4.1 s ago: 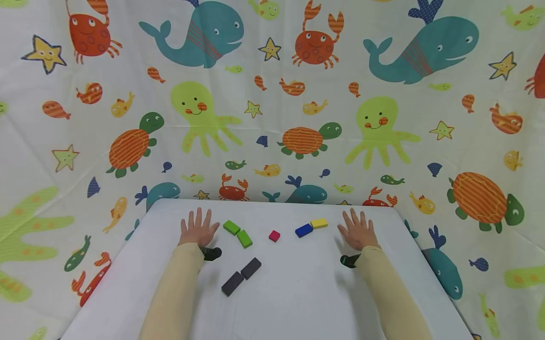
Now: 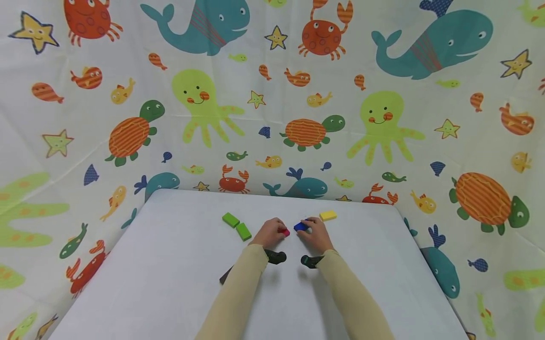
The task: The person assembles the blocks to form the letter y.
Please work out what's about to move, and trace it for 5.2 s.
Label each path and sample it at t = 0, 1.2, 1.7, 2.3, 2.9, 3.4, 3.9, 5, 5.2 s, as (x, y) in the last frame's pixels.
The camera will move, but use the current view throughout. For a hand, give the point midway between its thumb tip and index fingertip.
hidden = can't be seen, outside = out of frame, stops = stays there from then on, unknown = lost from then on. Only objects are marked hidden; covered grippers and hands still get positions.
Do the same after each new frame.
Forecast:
right hand: (294, 227) (288, 227) (288, 227) (288, 227) (289, 227) (289, 227) (291, 225) (321, 216) (321, 216)

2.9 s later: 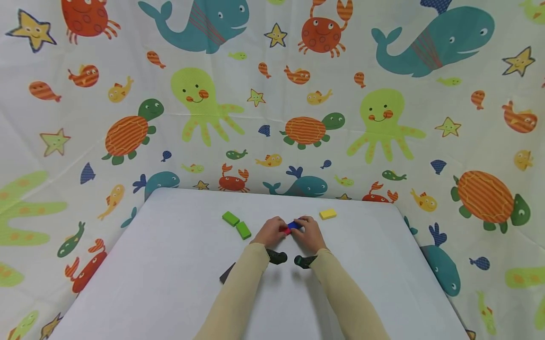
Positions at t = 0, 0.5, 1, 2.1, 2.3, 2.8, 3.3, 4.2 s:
yellow rectangular block: (328, 213) (328, 213) (328, 213) (328, 213) (328, 214) (326, 213) (325, 214) (317, 211)
right hand: (288, 226) (288, 226) (291, 223) (321, 215) (321, 215) (323, 215) (322, 214) (312, 214)

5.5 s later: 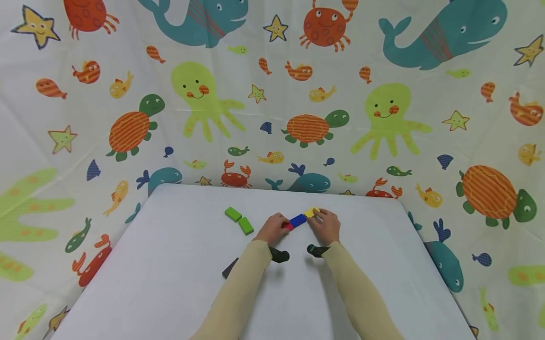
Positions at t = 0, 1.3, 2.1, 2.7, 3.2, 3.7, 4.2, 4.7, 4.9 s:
left hand: (285, 228) (285, 228) (285, 228) (284, 227) (258, 216) (242, 223) stops
right hand: (307, 215) (306, 215) (306, 215) (306, 214) (302, 216) (287, 225) (283, 228) stops

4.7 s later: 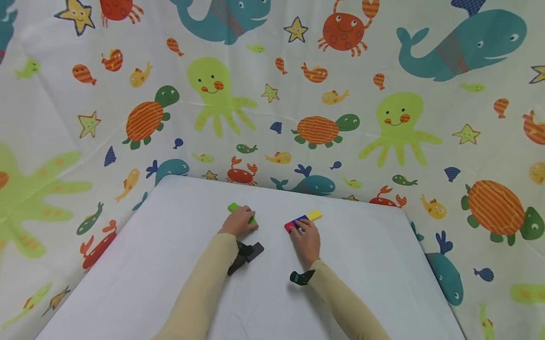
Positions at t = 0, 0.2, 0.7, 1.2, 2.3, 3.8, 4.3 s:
green rectangular block: (252, 220) (255, 219) (262, 218) (269, 217) (285, 214) stops
left hand: (251, 223) (252, 222) (260, 220) (265, 220) (281, 217) stops

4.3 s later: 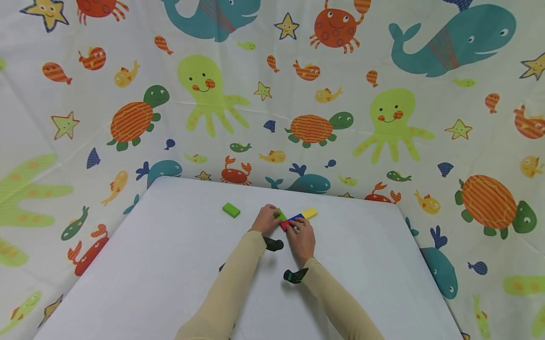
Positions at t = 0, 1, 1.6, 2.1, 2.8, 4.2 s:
green rectangular block: (231, 210) (231, 210) (234, 207) (233, 208) (244, 212) (249, 211)
left hand: (277, 219) (273, 217) (231, 207) (230, 209) (239, 212) (244, 212)

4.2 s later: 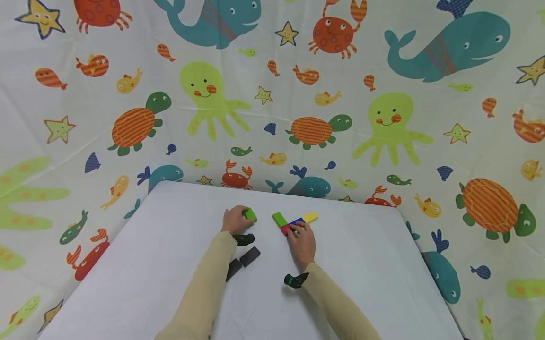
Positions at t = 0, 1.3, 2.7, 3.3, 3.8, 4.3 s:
green rectangular block: (250, 215) (261, 210) (273, 207) stops
left hand: (244, 216) (260, 212) (267, 210) stops

